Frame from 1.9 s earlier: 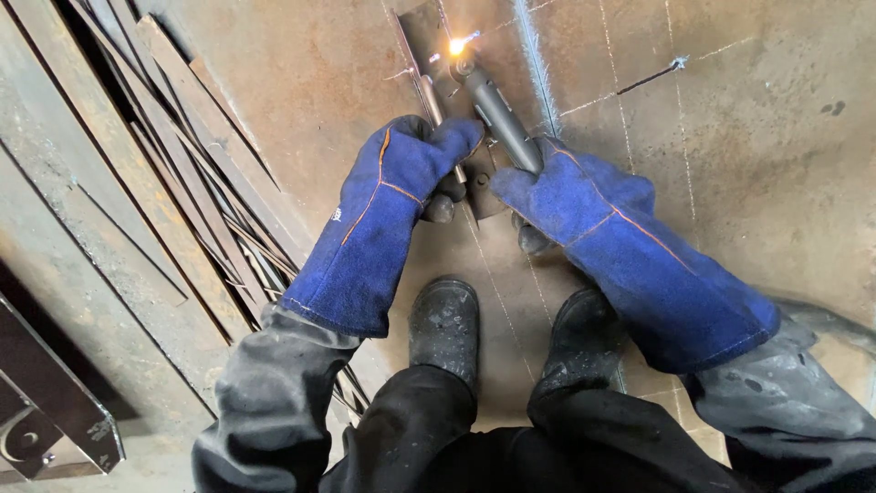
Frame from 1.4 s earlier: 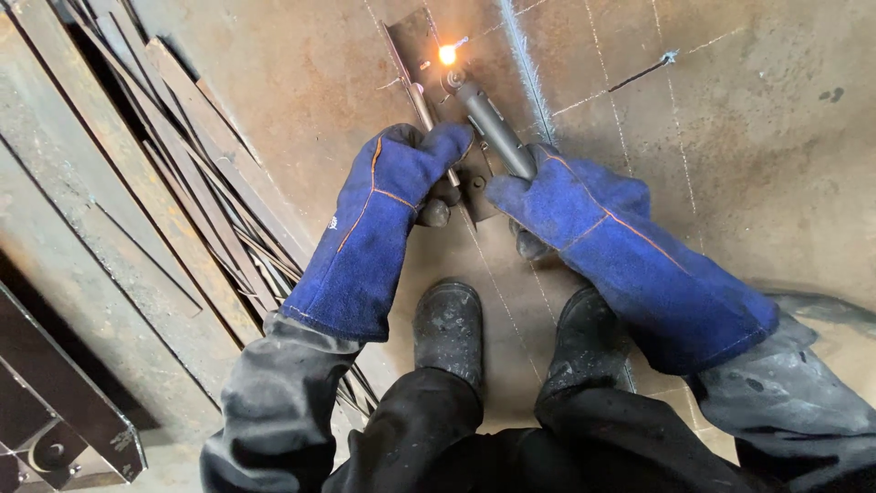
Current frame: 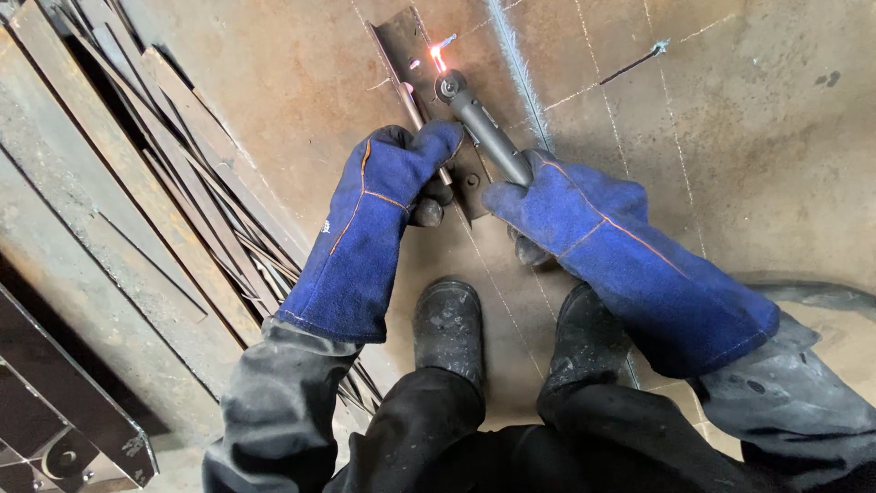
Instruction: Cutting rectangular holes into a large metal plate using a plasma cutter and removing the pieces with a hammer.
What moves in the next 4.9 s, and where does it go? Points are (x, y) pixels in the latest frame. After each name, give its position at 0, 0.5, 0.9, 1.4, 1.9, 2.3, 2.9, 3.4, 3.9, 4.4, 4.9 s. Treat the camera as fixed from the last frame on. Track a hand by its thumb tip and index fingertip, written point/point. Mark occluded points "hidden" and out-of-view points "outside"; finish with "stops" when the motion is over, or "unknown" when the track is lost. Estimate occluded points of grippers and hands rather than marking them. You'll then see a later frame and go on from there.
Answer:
metal straightedge guide with handle: (431, 115) (433, 114) (432, 113) (432, 107) (433, 103) (430, 101) (432, 98) (431, 96) (428, 97) (430, 93) (431, 87)
left hand: (453, 129)/(438, 162) (456, 127)/(440, 161) (450, 129)/(435, 163) (445, 136)/(432, 163) (416, 165)/(410, 181) (421, 170)/(415, 184) (430, 168)/(423, 180) (436, 165)/(429, 176) (439, 167)/(432, 178) (443, 165)/(435, 174) (448, 163)/(440, 173)
right hand: (488, 195)/(510, 184) (490, 196)/(509, 186) (490, 195)/(509, 185) (492, 195)/(510, 182) (493, 194)/(512, 185) (490, 194)/(512, 192) (492, 198)/(509, 187) (490, 198)/(505, 189) (477, 199)/(505, 216) (477, 207)/(503, 219) (470, 205)/(494, 214)

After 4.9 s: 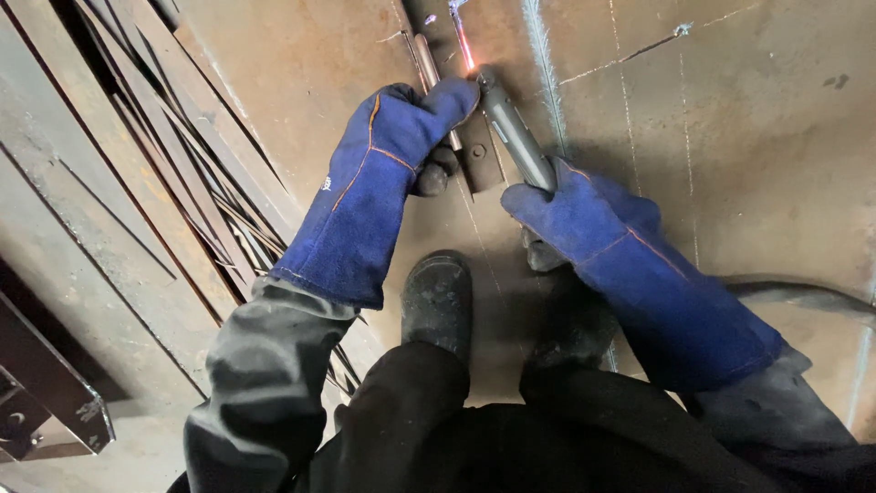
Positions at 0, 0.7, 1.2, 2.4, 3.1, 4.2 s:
plasma cutter torch: (519, 138) (508, 145) (509, 142) (513, 146) (512, 151) (512, 158)
left hand: (457, 157)/(447, 167) (462, 155)/(451, 165) (484, 90)/(472, 104) (486, 90)/(477, 96) (468, 103)/(467, 101) (471, 101)/(464, 102)
right hand: (502, 193)/(521, 206) (498, 203)/(511, 198) (499, 199)/(512, 199) (501, 201)/(515, 192) (502, 208)/(512, 201) (510, 214)/(529, 200)

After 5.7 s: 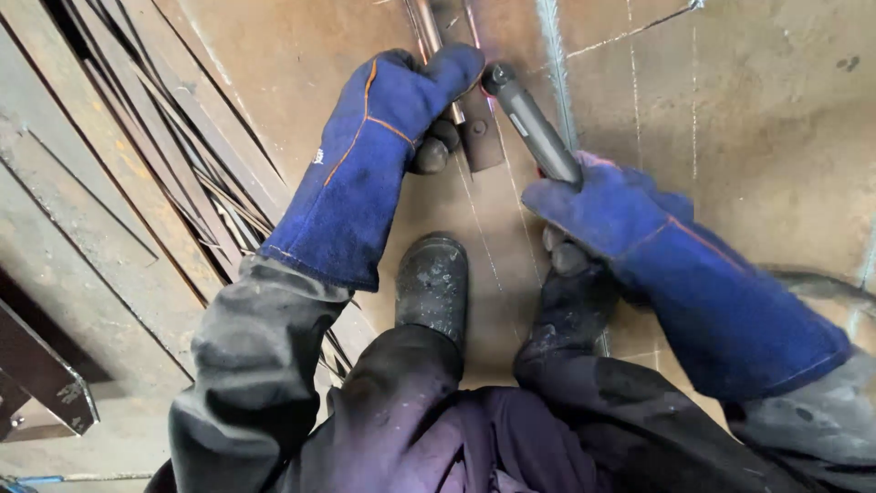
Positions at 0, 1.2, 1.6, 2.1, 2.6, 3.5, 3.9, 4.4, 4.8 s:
plasma cutter torch: (537, 131) (558, 123) (606, 150) (543, 286) (624, 461) (610, 325) (562, 426) (575, 421) (554, 355)
metal straightedge guide with handle: (453, 49) (466, 41) (422, 44) (408, 324) stops
left hand: (475, 73)/(471, 71) (491, 51)/(469, 84) (457, 97)/(458, 128) (420, 255)/(452, 181) (323, 356)/(360, 411) (671, 424)/(687, 320) (561, 378)/(613, 388) (586, 462)/(590, 375) (569, 395)/(576, 332)
right hand: (532, 195)/(542, 190) (547, 186)/(555, 175) (585, 225)/(576, 191) (547, 372)/(532, 295) outside/(607, 470) (713, 454)/(665, 400) outside outside outside

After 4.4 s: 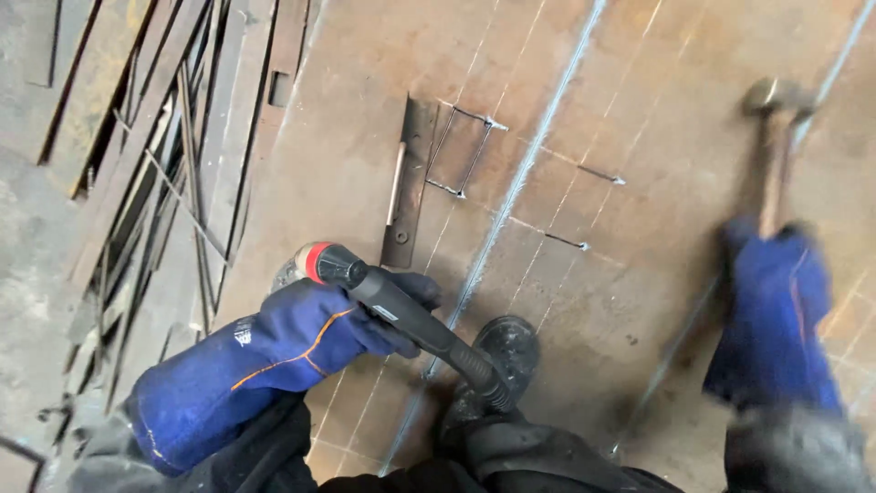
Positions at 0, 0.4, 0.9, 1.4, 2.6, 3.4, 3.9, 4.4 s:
plasma cutter torch: (404, 314) (414, 279) (428, 295) (414, 296) (426, 304) (415, 303) stops
wooden-handled hammer: (775, 178) (816, 251) (520, 207) (685, 142) (645, 140) (520, 175) (577, 108) (546, 102)
left hand: (397, 334)/(426, 297) (407, 302)/(432, 275) (413, 306)/(440, 283) (413, 326)/(435, 292) (419, 318)/(445, 291) (407, 330)/(430, 298) stops
right hand: (732, 225)/(738, 232) (613, 365)/(611, 355) (525, 259)/(534, 264) (576, 218)/(582, 216) (576, 234)/(582, 228) (524, 221)/(546, 224) (514, 210)/(534, 200) (518, 209)/(533, 201)

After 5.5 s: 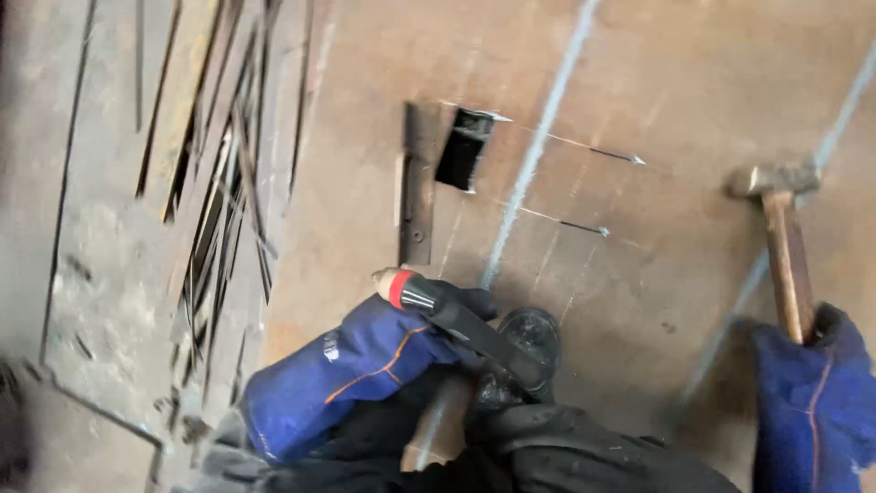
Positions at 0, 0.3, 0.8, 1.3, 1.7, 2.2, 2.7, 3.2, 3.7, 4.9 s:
plasma cutter torch: (468, 329) (551, 308) (693, 352) (610, 413) (645, 449) (601, 391) (597, 395) (625, 369) (625, 366) (665, 264)
metal straightedge guide with handle: (418, 183) (418, 183) (418, 183) (418, 183) (521, 233) (554, 217) (623, 220) (626, 214) (631, 215) (632, 220)
wooden-handled hammer: (786, 253) (752, 344) stops
left hand: (455, 322)/(482, 306) (539, 313)/(560, 298) (538, 218)/(545, 197) (508, 267)/(473, 229) (498, 249)/(455, 251) (538, 244)/(505, 248) (605, 244)/(572, 247) (610, 240)/(584, 251) (613, 243)/(590, 253) (611, 253)/(571, 254)
right hand: (615, 272)/(633, 241) (591, 370)/(599, 328) (618, 264)/(629, 265) (622, 400)/(621, 394) outside/(644, 483) (605, 441)/(611, 429) (598, 423)/(592, 423) (610, 389)/(612, 384) (611, 391)/(613, 383) (655, 292)/(629, 292)

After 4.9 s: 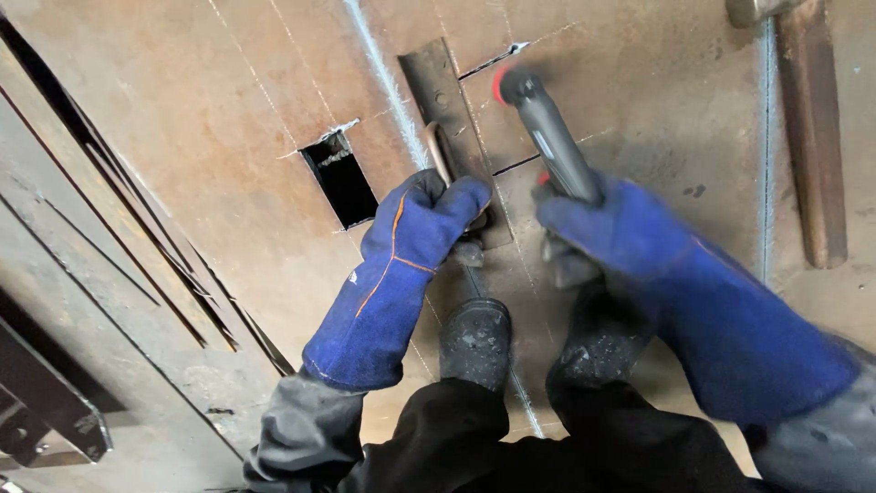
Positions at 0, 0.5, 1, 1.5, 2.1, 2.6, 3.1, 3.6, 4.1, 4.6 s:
plasma cutter torch: (554, 144) (523, 120) (510, 136) (529, 117) (519, 121) (523, 118) (503, 136) (498, 133) (505, 131) (505, 131)
left hand: (480, 189)/(450, 215) (483, 188)/(455, 215) (483, 189)/(454, 216) (477, 186)/(456, 210) (481, 186)/(458, 214) (479, 186)/(455, 208) (482, 187)/(459, 205) (473, 183)/(463, 204) (477, 183)/(464, 198) (478, 182)/(466, 192)
right hand: (544, 212)/(541, 206) (512, 188)/(518, 182) (500, 202)/(528, 186) (510, 182)/(521, 174) (510, 184)/(521, 179) (515, 184)/(515, 191) (495, 197)/(529, 208) (487, 191)/(507, 181) (495, 194)/(516, 170) (493, 192)/(514, 173)

